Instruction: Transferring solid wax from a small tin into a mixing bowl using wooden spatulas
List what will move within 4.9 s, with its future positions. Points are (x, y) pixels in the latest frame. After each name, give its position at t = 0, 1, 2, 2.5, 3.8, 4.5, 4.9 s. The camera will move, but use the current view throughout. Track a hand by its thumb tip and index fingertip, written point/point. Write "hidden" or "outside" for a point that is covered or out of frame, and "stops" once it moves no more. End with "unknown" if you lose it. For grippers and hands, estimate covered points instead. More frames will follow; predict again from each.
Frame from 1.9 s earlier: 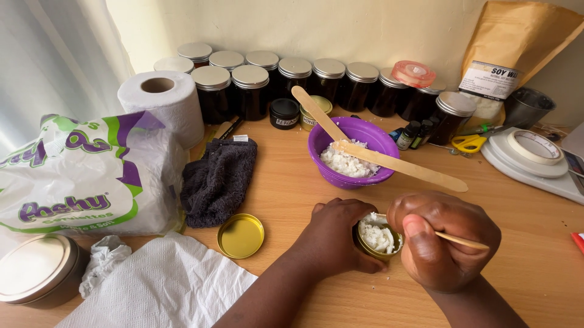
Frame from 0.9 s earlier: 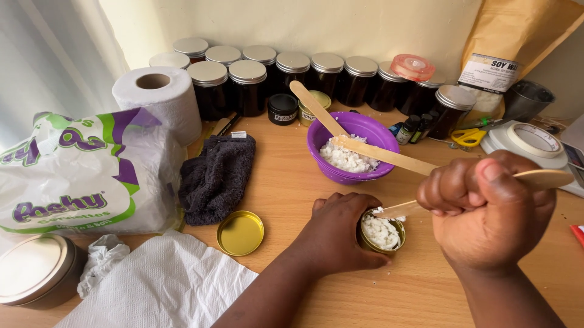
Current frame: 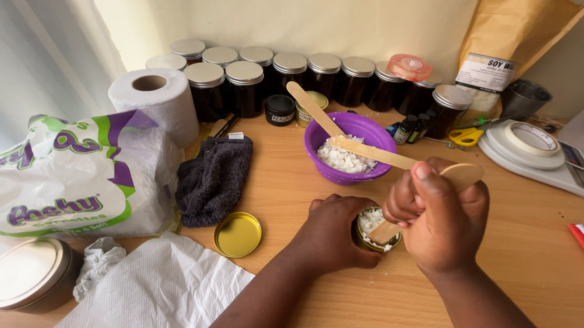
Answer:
small gold tin: (376, 230) (379, 214) (338, 120) (344, 127) (352, 131) (354, 130) (357, 128)
wooden spatula: (420, 206) (467, 196) (430, 140) (415, 145) (427, 144) (411, 144) (426, 151)
left hand: (378, 259)/(376, 219) (392, 241)/(374, 187) (330, 144)/(339, 97) (338, 152)/(347, 93) (344, 151)/(365, 104) (343, 144)/(373, 104) (344, 124)/(383, 108)
right hand: (419, 167)/(428, 204) (492, 164)/(474, 202) (469, 135)/(432, 133) (463, 138)/(429, 137) (463, 139)/(436, 138) (450, 155)/(444, 152) (441, 149)/(431, 144)

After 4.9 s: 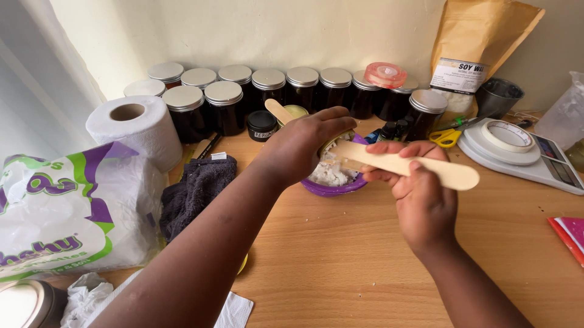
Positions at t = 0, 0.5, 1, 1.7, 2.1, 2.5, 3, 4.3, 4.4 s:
small gold tin: (334, 144) (329, 147) (326, 137) (331, 144) (324, 138) (325, 136) (314, 137) (322, 140) (325, 140)
wooden spatula: (401, 164) (346, 211) (391, 177) (388, 170) (409, 155) (396, 164) (347, 192) (330, 200) (332, 199)
left hand: (322, 141)/(357, 123) (318, 152)/(327, 140) (304, 142)/(322, 134) (316, 145)/(345, 123) (309, 153)/(336, 115) (305, 151)/(338, 114) (301, 145)/(326, 119) (307, 154)/(324, 130) (306, 154)/(320, 137)
right hand: (415, 161)/(406, 156) (336, 209)/(326, 203) (399, 173)/(400, 174) (394, 162)/(380, 164) (446, 147)/(419, 155) (417, 160)/(410, 157) (347, 207)/(326, 202) (329, 218)/(314, 210) (329, 217)/(315, 209)

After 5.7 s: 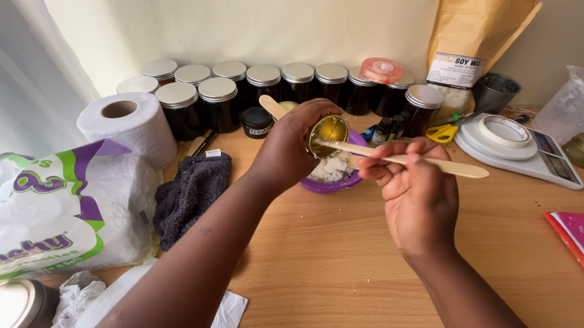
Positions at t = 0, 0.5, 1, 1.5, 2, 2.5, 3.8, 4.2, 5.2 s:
small gold tin: (327, 136) (327, 138) (324, 136) (331, 141) (322, 150) (323, 145) (268, 152) (291, 130) (307, 125)
wooden spatula: (400, 159) (413, 166) (403, 162) (411, 151) (375, 185) (401, 158) (323, 212) (410, 174) (415, 172)
left hand: (328, 144)/(341, 112) (324, 147)/(342, 114) (324, 142)/(338, 111) (337, 142)/(354, 120) (303, 150)/(343, 125) (304, 144)/(346, 120) (246, 170)/(292, 163) (288, 145)/(311, 105) (296, 133)/(312, 103)
right hand: (408, 158)/(408, 153) (427, 162)/(419, 163) (414, 156)/(401, 156) (433, 143)/(405, 147) (360, 183)/(364, 178) (407, 150)/(397, 150) (318, 246)/(327, 251) (412, 178)/(396, 161) (412, 160)/(402, 154)

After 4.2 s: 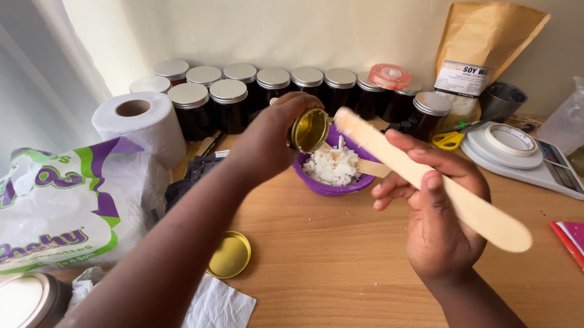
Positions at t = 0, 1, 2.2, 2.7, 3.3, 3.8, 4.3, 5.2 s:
small gold tin: (308, 130) (323, 126) (316, 136) (269, 182) (249, 202) stops
wooden spatula: (425, 177) (428, 175) (356, 198) (407, 165) (341, 170) (273, 177) (280, 185) (272, 177)
wooden spatula: (374, 169) (374, 169) (374, 169) (374, 169) (374, 169) (401, 177) (384, 160) (348, 179)
left hand: (299, 146)/(324, 107) (308, 134)/(324, 105) (333, 159)/(317, 147) (286, 200)/(252, 170) (350, 180)/(344, 150) (282, 164)/(289, 159) (290, 167)/(296, 172) (273, 161)/(285, 166)
right hand: (428, 181)/(411, 164) (426, 164)/(415, 157) (349, 210)/(333, 196) (408, 163)/(411, 150) (352, 193)/(378, 147) (413, 176)/(424, 189) (396, 151)/(382, 148) (353, 199)/(338, 192)

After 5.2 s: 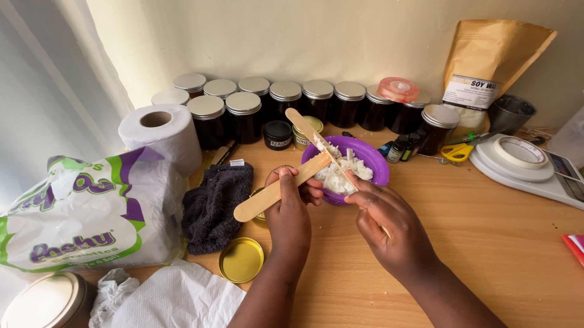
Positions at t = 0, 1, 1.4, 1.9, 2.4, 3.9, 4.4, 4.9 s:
wooden spatula: (284, 186) (296, 189) (302, 179) (310, 188) (307, 187) (342, 205) (327, 196) (320, 192)
wooden spatula: (358, 190) (344, 185) (388, 172) (351, 192) (356, 188) (410, 173) (424, 174) (402, 167)
left hand: (285, 171)/(296, 176) (292, 175)/(305, 178) (306, 170)/(308, 163) (316, 183)/(325, 175) (312, 183)/(317, 178) (353, 200)/(361, 199) (330, 187)/(337, 184) (320, 185)/(327, 181)
right hand: (362, 208)/(347, 202) (353, 214)/(334, 205) (394, 189)/(380, 176) (357, 213)/(341, 207) (362, 207)/(345, 203) (423, 164)/(421, 165) (437, 163)/(434, 174) (400, 174)/(395, 161)

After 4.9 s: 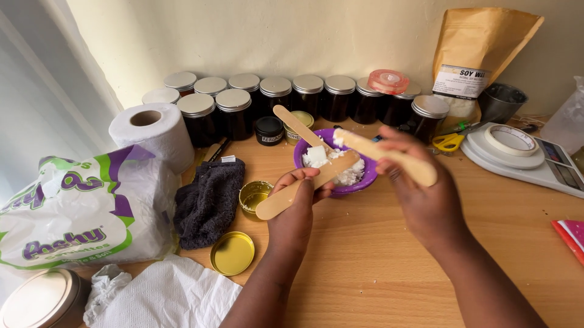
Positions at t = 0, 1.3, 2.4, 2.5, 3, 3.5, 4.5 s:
wooden spatula: (308, 184) (301, 181) (297, 178) (296, 177) (283, 188) (292, 196) (336, 200)
wooden spatula: (383, 156) (398, 167) (391, 169) (405, 166) (397, 180) (395, 175) (390, 159)
left hand: (308, 177)/(314, 173) (301, 176)/(306, 168) (295, 174)/(293, 166) (296, 173)/(292, 164) (281, 170)/(289, 189) (309, 193)/(302, 214) (360, 211)/(333, 231)
right hand: (383, 163)/(379, 151) (431, 159)/(406, 177) (415, 170)/(400, 185) (433, 163)/(415, 175) (423, 170)/(404, 190) (410, 165)/(398, 182) (437, 153)/(434, 163)

